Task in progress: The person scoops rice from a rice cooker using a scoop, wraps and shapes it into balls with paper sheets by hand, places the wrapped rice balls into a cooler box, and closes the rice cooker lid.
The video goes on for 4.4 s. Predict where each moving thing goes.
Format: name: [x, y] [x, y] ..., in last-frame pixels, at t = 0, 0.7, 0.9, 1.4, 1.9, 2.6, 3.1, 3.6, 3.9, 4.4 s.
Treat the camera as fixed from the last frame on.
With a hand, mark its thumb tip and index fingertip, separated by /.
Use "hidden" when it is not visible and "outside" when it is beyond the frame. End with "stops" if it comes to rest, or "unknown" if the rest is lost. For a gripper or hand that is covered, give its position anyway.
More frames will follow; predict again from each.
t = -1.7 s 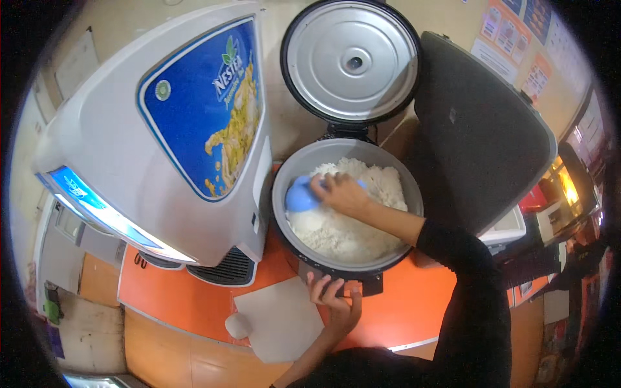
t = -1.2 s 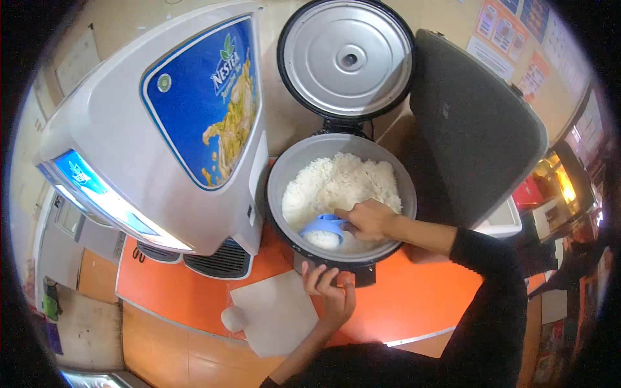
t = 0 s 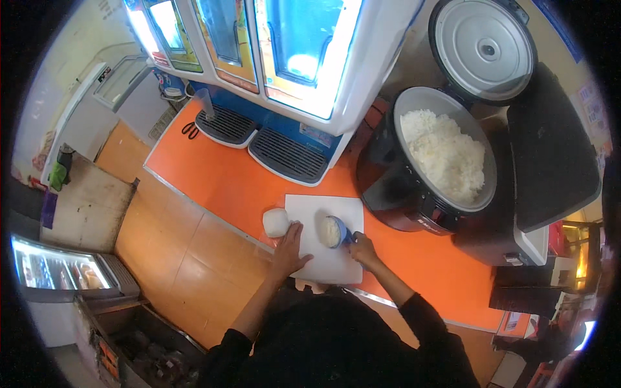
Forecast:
blue plastic rice scoop: [337, 233] [322, 234] [320, 235] [388, 252] [396, 248] stops
white paper wrapper with rice portion: [323, 240] [323, 240] [323, 240] [322, 236] [323, 236] [316, 232] [323, 232] stops
left hand: [311, 257]/[301, 226] [313, 263]/[306, 220] [311, 261]/[304, 218] [307, 271]/[306, 267] [310, 268]/[312, 258] [271, 232]/[269, 243] [287, 236]/[289, 232] [309, 227]/[317, 215] [320, 225]/[328, 222] [313, 254]/[320, 241]
right hand: [346, 246]/[348, 243] [319, 237]/[331, 221] [317, 239]/[329, 223] [389, 254]/[399, 248] [342, 270]/[341, 253] [346, 236]/[353, 228] [324, 257]/[319, 235] [330, 257]/[323, 237] [327, 255]/[320, 236] [328, 250]/[328, 237]

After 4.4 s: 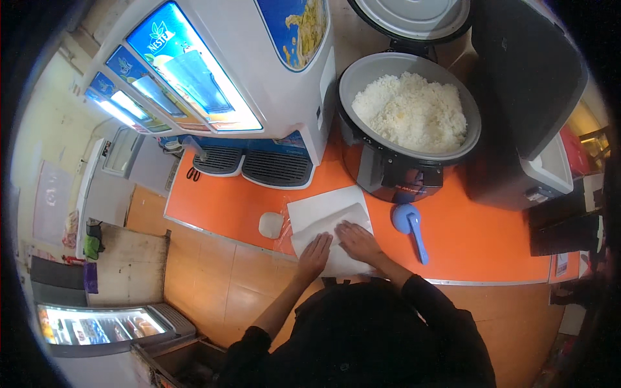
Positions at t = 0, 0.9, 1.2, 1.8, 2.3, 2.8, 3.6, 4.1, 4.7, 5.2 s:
blue plastic rice scoop: [408, 222] [408, 222] [408, 222] [408, 222] [408, 222] [344, 220] [349, 225] stops
paper-wrapped rice ball: [271, 225] [271, 225] [271, 225] [271, 225] [271, 225] [271, 225] [266, 223] [253, 241] [359, 239] [474, 227]
white paper wrapper with rice portion: [330, 226] [325, 227] [327, 229] [324, 231] [331, 240] [302, 242] [466, 235] [565, 109] [518, 110] [525, 113]
left hand: [328, 251]/[329, 237] [311, 233]/[310, 227] [317, 244]/[312, 232] [327, 227]/[325, 221] [322, 222]/[328, 221] [319, 239]/[307, 233] [274, 231]/[264, 213] [261, 231]/[245, 228] [400, 208]/[382, 201] [481, 219]/[464, 204]
right hand: [341, 243]/[337, 230] [337, 222]/[334, 215] [341, 236]/[338, 219] [339, 238]/[326, 222] [351, 256]/[344, 236] [366, 236]/[363, 218] [434, 264]/[424, 220] [538, 121]/[536, 94] [500, 119]/[497, 120] [506, 116]/[503, 116]

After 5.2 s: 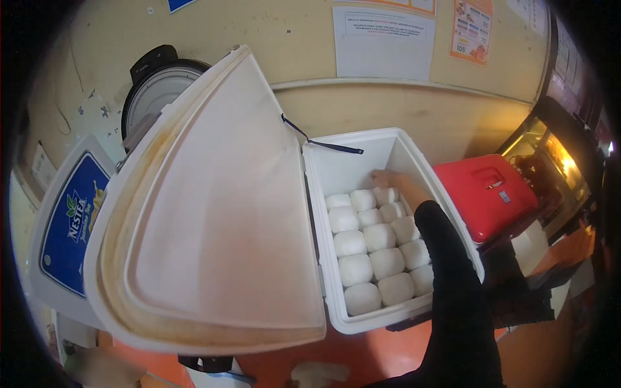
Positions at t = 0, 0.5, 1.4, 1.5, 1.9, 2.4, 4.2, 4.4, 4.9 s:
blue plastic rice scoop: [231, 376] [231, 376] [231, 376] [231, 376] [231, 376] [214, 369] [232, 283] [245, 273] [214, 315]
paper-wrapped rice ball: [318, 374] [398, 297] [362, 211] [372, 213] [358, 215] hidden hidden hidden hidden
left hand: [316, 371]/[309, 349] [393, 296]/[378, 271] [440, 321]/[444, 314] [446, 342]/[447, 335] outside outside [213, 384]/[205, 380] stops
right hand: [381, 192]/[382, 191] [416, 350]/[388, 272] [353, 208]/[353, 200] [367, 211]/[367, 204] [379, 189]/[373, 185] [238, 384]/[231, 369] [243, 278]/[233, 262] [253, 273]/[250, 255] [215, 317]/[219, 305]

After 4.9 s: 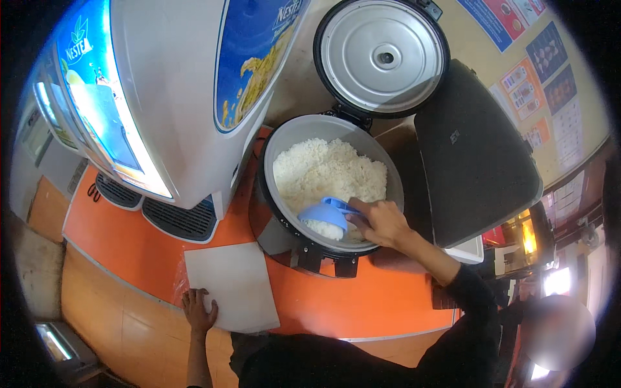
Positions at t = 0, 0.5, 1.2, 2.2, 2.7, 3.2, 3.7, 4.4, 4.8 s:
blue plastic rice scoop: [326, 216] [364, 208] [245, 280] [233, 285] [297, 296] stops
left hand: [213, 302]/[204, 293] [215, 302]/[204, 292] [233, 313]/[208, 271] [232, 310]/[204, 269] [225, 319]/[222, 315] [205, 307]/[204, 301] [185, 291]/[184, 298] [198, 275]/[199, 267] [217, 283]/[222, 269]
right hand: [351, 218]/[354, 208] [384, 211]/[377, 207] [262, 293]/[262, 283] [238, 282]/[247, 269] [276, 306]/[288, 290] [261, 299]/[262, 290] [260, 287]/[265, 273] [233, 312]/[220, 289] [231, 308]/[220, 291]

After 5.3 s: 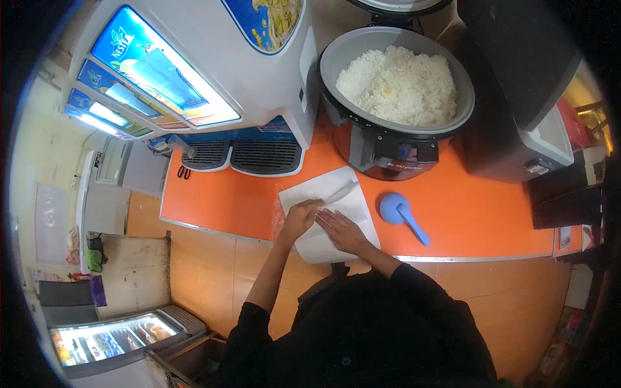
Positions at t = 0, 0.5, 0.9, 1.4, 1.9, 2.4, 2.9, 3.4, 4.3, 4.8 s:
blue plastic rice scoop: [397, 211] [397, 211] [397, 211] [397, 211] [397, 211] [397, 211] [394, 208] [397, 110] [398, 115] [372, 77]
white paper wrapper with rice portion: [325, 204] [322, 210] [322, 215] [314, 208] [317, 208] [320, 222] [284, 216] [278, 221] [282, 223] [282, 225]
left hand: [315, 213]/[321, 205] [322, 237]/[324, 221] [308, 229]/[309, 224] [304, 216]/[300, 211] [318, 222]/[301, 209] [312, 206]/[314, 202] [297, 213]/[283, 208] [280, 220]/[263, 217] [274, 229]/[263, 230] [273, 231]/[265, 232]
right hand: [332, 233]/[317, 216] [334, 232]/[328, 220] [342, 218]/[336, 207] [325, 200]/[323, 196] [332, 222]/[326, 199] [329, 224]/[318, 204] [398, 227]/[410, 206] [436, 132]/[436, 112] [416, 111]/[411, 100] [400, 81]/[396, 67]

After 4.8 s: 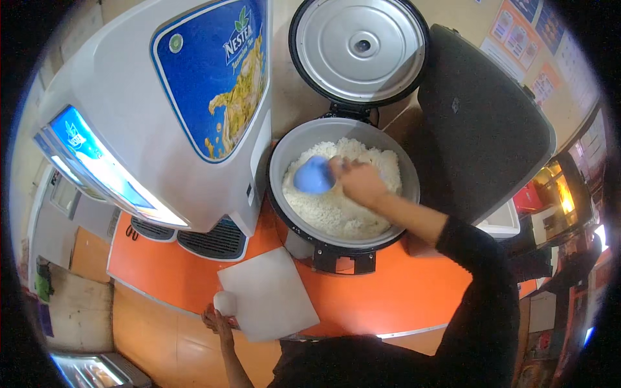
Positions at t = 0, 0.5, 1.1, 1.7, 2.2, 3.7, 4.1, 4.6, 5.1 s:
blue plastic rice scoop: [316, 176] [313, 209] [359, 209] [275, 288] [261, 296] [342, 291] stops
white paper wrapper with rice portion: [225, 303] [225, 303] [226, 304] [206, 302] stops
left hand: [216, 310]/[208, 308] [216, 311]/[209, 308] [238, 309]/[214, 298] [256, 310]/[236, 286] [272, 316]/[243, 284] [271, 325]/[264, 319] [239, 300]/[239, 300] [235, 318]/[242, 327] [240, 293]/[240, 288]
right hand: [344, 180]/[342, 165] [335, 204]/[333, 191] [380, 207]/[376, 202] [288, 303]/[289, 302] [273, 305]/[264, 285] [293, 317]/[285, 302] [292, 282]/[296, 283] [288, 303]/[283, 287] [278, 318]/[263, 301]

